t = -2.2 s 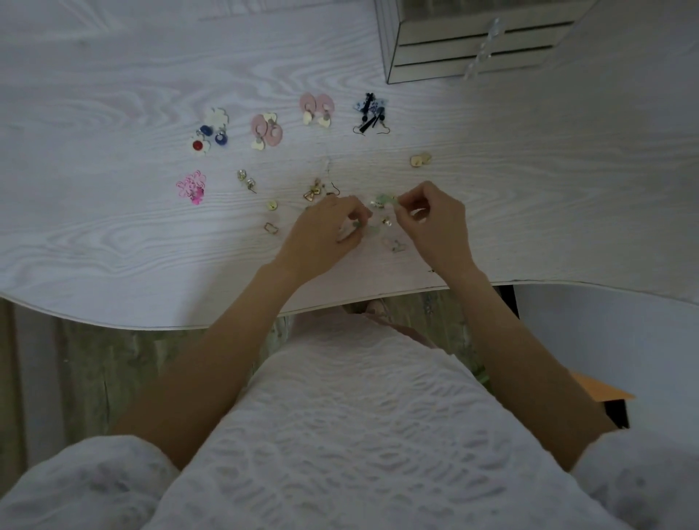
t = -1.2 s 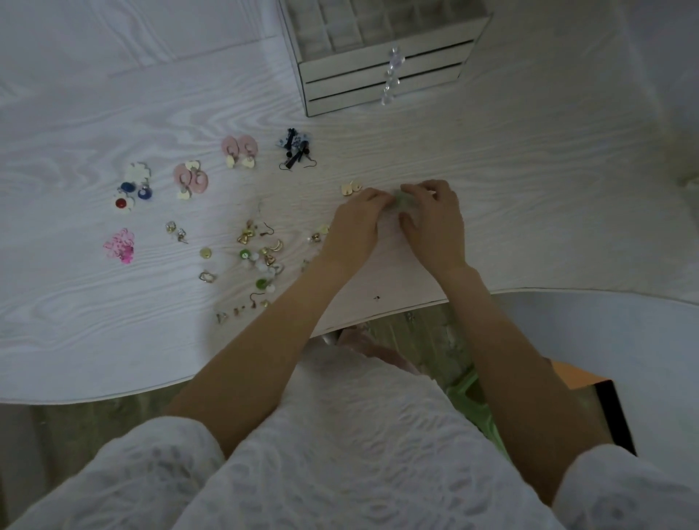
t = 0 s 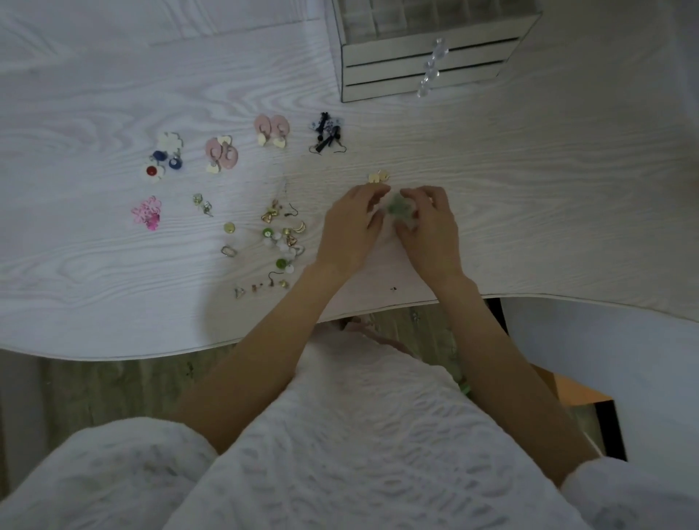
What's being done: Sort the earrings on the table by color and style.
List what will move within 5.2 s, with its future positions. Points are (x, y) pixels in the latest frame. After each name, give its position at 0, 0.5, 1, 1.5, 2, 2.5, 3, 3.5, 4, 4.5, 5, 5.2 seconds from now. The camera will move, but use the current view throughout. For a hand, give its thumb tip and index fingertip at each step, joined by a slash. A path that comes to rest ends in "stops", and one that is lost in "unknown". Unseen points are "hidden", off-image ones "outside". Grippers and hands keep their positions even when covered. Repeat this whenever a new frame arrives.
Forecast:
silver hook earring with clear drop: (248, 290) (248, 290) (248, 290) (248, 290) (248, 290) (248, 290) (248, 290) (252, 271) (239, 180) (254, 183) (253, 188) (247, 189)
silver hook earring with clear drop: (291, 208) (291, 208) (291, 208) (292, 211) (312, 216) (322, 256) (300, 268) (289, 240) (272, 170) (276, 184) (264, 186) (259, 183)
left hand: (378, 211)/(385, 189) (251, 249)/(241, 228) (261, 215)/(266, 209) (251, 232)/(255, 221) (285, 268)/(277, 257) (235, 298)/(226, 281) (248, 285)/(248, 268) (244, 276)/(240, 276) (240, 184)/(237, 181) (244, 194)/(237, 162) (242, 195)/(241, 176) (230, 196)/(232, 177)
right hand: (400, 222)/(403, 193) (338, 230)/(331, 214) (298, 209)/(301, 208) (288, 200)/(286, 197) (334, 215)/(331, 211) (317, 231)/(321, 228) (290, 276)/(297, 276) (285, 240)/(295, 242) (258, 176)/(261, 172) (289, 178)/(280, 160) (266, 178)/(260, 170) (263, 177)/(252, 167)

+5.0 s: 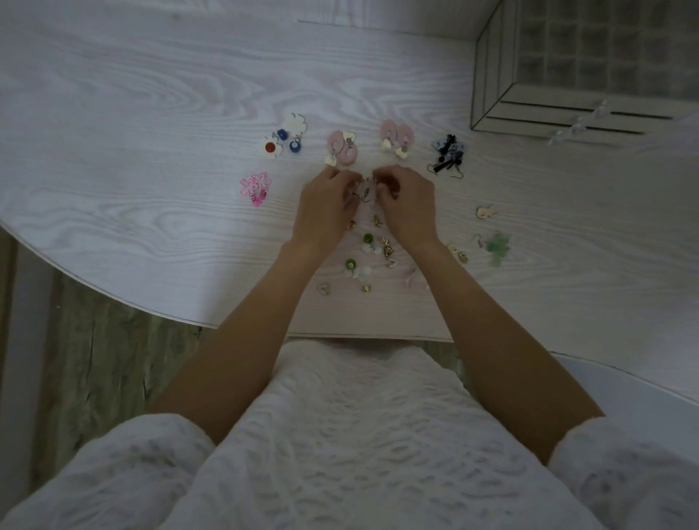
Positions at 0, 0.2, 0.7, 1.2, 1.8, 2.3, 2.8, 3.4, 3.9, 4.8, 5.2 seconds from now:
green bead white flower earring: (353, 267) (353, 267) (353, 267) (353, 267) (353, 267) (360, 260) (377, 236) (396, 208) stops
green bead white flower earring: (368, 240) (368, 240) (368, 240) (368, 240) (368, 240) (407, 205) (424, 190) (412, 197) stops
gold heart stud earring: (350, 225) (350, 225) (350, 225) (352, 247) (342, 246) hidden hidden hidden hidden (339, 251) (339, 251)
left hand: (354, 195)/(356, 176) (345, 194)/(351, 175) (347, 235)/(346, 211) (343, 252)/(341, 242) (337, 251)/(339, 238) (357, 259)/(357, 255) (405, 174)/(404, 173) (386, 208)/(396, 187) (383, 248)/(384, 227) (318, 262)/(318, 247) (391, 257)/(394, 239)
right hand: (381, 185)/(375, 174) (381, 183)/(372, 171) (389, 223)/(377, 214) (412, 236)/(399, 225) (394, 247)/(399, 242) (407, 208)/(407, 200) (429, 204)/(429, 186) (415, 213)/(413, 183) (452, 258)/(449, 244) (463, 258)/(440, 244) (489, 270)/(475, 256)

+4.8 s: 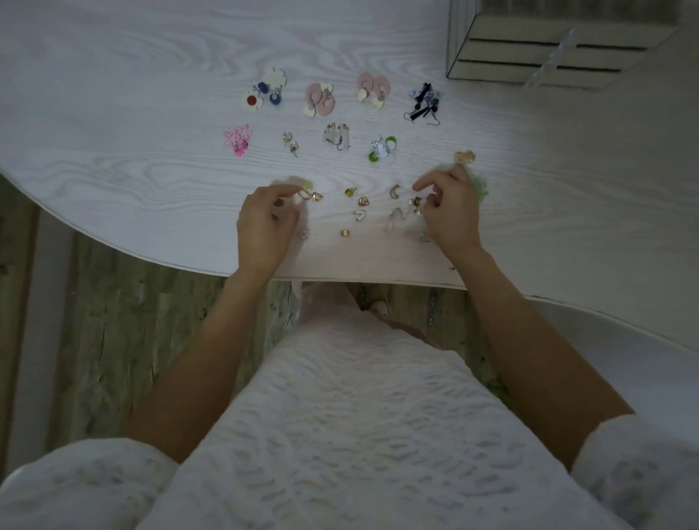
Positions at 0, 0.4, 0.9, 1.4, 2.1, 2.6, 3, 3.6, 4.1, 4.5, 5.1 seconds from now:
pale pink hook earring: (394, 220) (394, 220) (394, 220) (394, 220) (395, 217) (423, 154) (426, 159) (419, 153) stops
pale pink hook earring: (422, 235) (422, 235) (422, 235) (422, 235) (435, 184) (433, 157) (435, 161) (428, 155) stops
gold and pearl cluster earring: (416, 202) (416, 202) (416, 202) (416, 202) (416, 202) (416, 202) (416, 202) (416, 202) (416, 202) (414, 208) (435, 234)
gold half-hoop earring: (394, 191) (394, 191) (396, 191) (366, 199) hidden hidden hidden hidden hidden hidden hidden
left hand: (296, 205)/(297, 191) (366, 198)/(369, 181) (392, 193)/(392, 186) (366, 204)/(365, 195) (383, 210)/(378, 209) (420, 147)/(415, 148) (415, 152)/(418, 144) (411, 150)/(415, 131) (405, 172)/(411, 153) (402, 203)/(409, 197) (398, 214)/(403, 207)
right hand: (441, 203)/(417, 190) (466, 212)/(451, 198) (438, 204)/(437, 191) (429, 221)/(429, 205) (437, 179)/(438, 184) (442, 150)/(439, 150) (444, 159)/(441, 143) (442, 160)/(434, 138) (458, 184)/(453, 161) (412, 210)/(421, 204) (439, 234)/(444, 219)

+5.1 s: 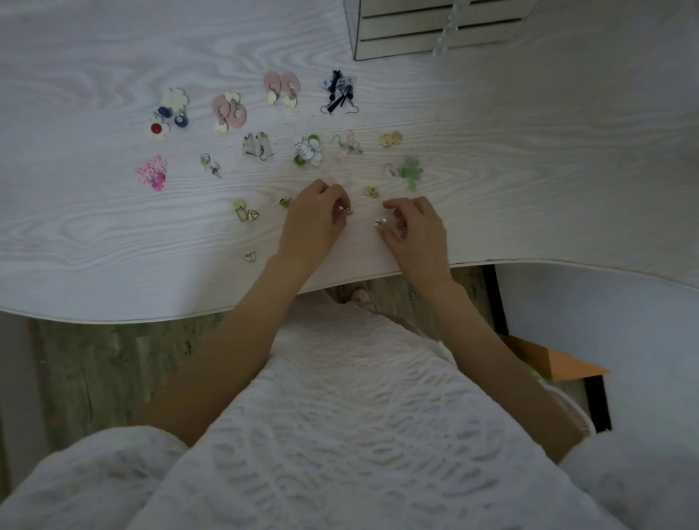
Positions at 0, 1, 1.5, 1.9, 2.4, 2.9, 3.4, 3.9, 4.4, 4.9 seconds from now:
gold and pearl cluster earring: (381, 223) (398, 221) (407, 220) stops
silver heart earring: (250, 257) (250, 257) (250, 257) (250, 257) (250, 257) (250, 257) (250, 257) (226, 256) (158, 221) (151, 212)
silver heart earring: hidden hidden (302, 223) (302, 223) (302, 223) (302, 223) (299, 225) (289, 242) (184, 205) (165, 211)
gold half-hoop earring: (241, 214) hidden hidden hidden (231, 207) (227, 214) stops
yellow round stud earring: (371, 192) (374, 193) (336, 196) (335, 198) (327, 204) (325, 202) (328, 203) stops
left hand: (339, 212)/(343, 204) (301, 223)/(296, 204) (287, 222)/(276, 196) (237, 235)/(228, 201) (228, 214)/(230, 199) (233, 221)/(232, 201) (224, 235)/(218, 217) (234, 257)/(223, 255) (156, 224)/(150, 205) (147, 220)/(144, 206)
right hand: (385, 223)/(386, 206) (389, 198)/(383, 189) (342, 199)/(330, 189) (338, 200)/(334, 197) (340, 199)/(327, 190) (331, 207)/(323, 197) (301, 228)/(297, 224) (290, 236)/(291, 238) (181, 199)/(176, 195) (171, 205)/(160, 195)

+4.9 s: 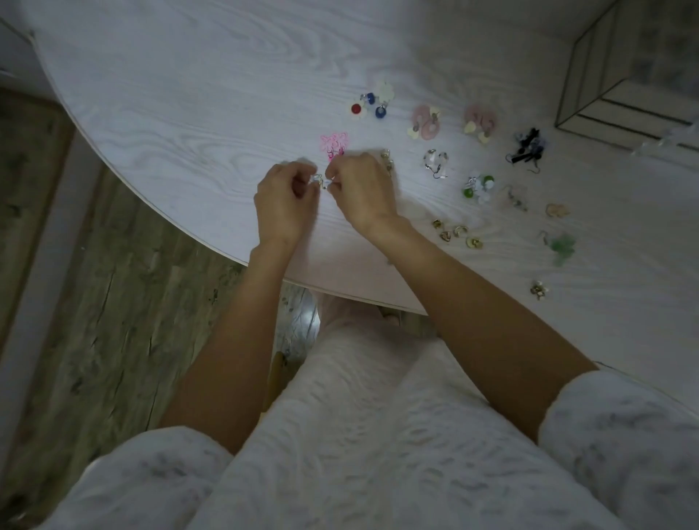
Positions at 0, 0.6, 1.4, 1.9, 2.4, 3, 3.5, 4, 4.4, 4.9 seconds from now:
gold half-hoop earring: (379, 211) (379, 211) (382, 230) (358, 206) (366, 187) stops
gold half-hoop earring: (456, 229) (456, 229) (462, 246) (400, 197) (384, 188) (374, 193) stops
yellow round stud earring: (392, 209) (392, 209) (392, 209) (392, 209) (392, 209) (392, 209) (387, 220) (381, 230) (383, 235) (398, 239)
gold heart stud earring: (446, 236) (446, 236) (446, 236) (446, 236) (446, 236) (446, 236) (446, 236) (438, 235) (460, 244) (460, 244)
left hand: (312, 184)/(315, 171) (384, 235)/(376, 202) (381, 238)/(381, 222) (358, 209)/(357, 204) (364, 192)/(362, 187) (357, 196)/(354, 194) (391, 225)/(394, 209) (383, 235)/(379, 227) (384, 240)/(385, 229) (397, 245)/(398, 241)
right hand: (336, 180)/(329, 167) (450, 243)/(446, 224) (469, 244)/(468, 233) (403, 192)/(401, 191) (396, 181)/(385, 178) (404, 189)/(397, 177) (447, 231)/(438, 218) (436, 237)/(433, 224) (503, 260)/(498, 239) (492, 254)/(494, 252)

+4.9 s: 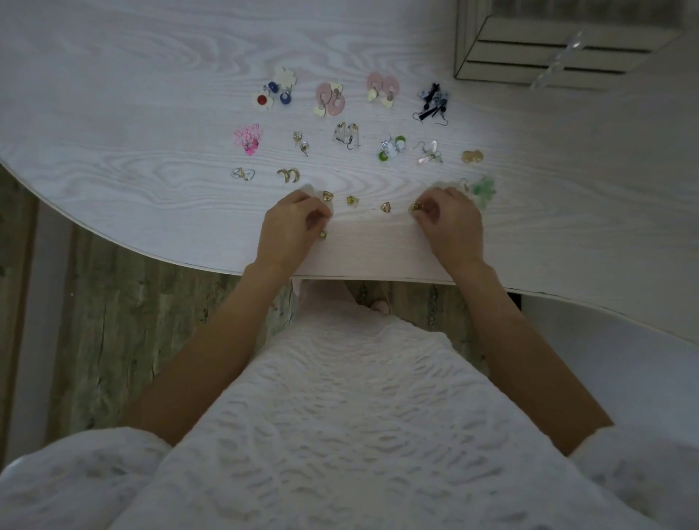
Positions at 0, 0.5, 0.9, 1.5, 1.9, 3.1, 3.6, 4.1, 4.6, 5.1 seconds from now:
yellow round stud earring: (327, 214) (343, 215) (342, 216) (346, 213) (331, 193) (332, 176) (332, 176) (332, 176) (332, 176) hidden
yellow round stud earring: (417, 207) (431, 209) (426, 212) (440, 215) (418, 194) (342, 175) (343, 174) (343, 174) (343, 174) hidden
gold heart stud earring: (327, 196) (327, 196) (327, 196) (327, 196) (327, 196) (327, 196) (327, 196) (327, 196) (335, 214) (386, 192)
gold heart stud earring: (386, 207) (386, 207) (386, 207) (386, 207) (386, 207) (386, 207) (386, 207) (386, 207) (384, 209) (404, 195)
left hand: (325, 219)/(326, 215) (341, 215)/(342, 213) (343, 219)/(343, 215) (345, 217)/(344, 212) (328, 194)/(326, 193) (324, 182)/(325, 174) (318, 203)/(318, 187) (342, 205)/(340, 189) (336, 215)/(334, 210) (384, 189)/(382, 188)
right hand: (417, 210)/(420, 208) (442, 214)/(438, 208) (422, 215)/(427, 211) (451, 216)/(453, 202) (418, 191)/(416, 191) (343, 180)/(344, 169) (421, 217)/(418, 208) (388, 209)/(391, 201) (387, 206)/(390, 207) (403, 194)/(408, 188)

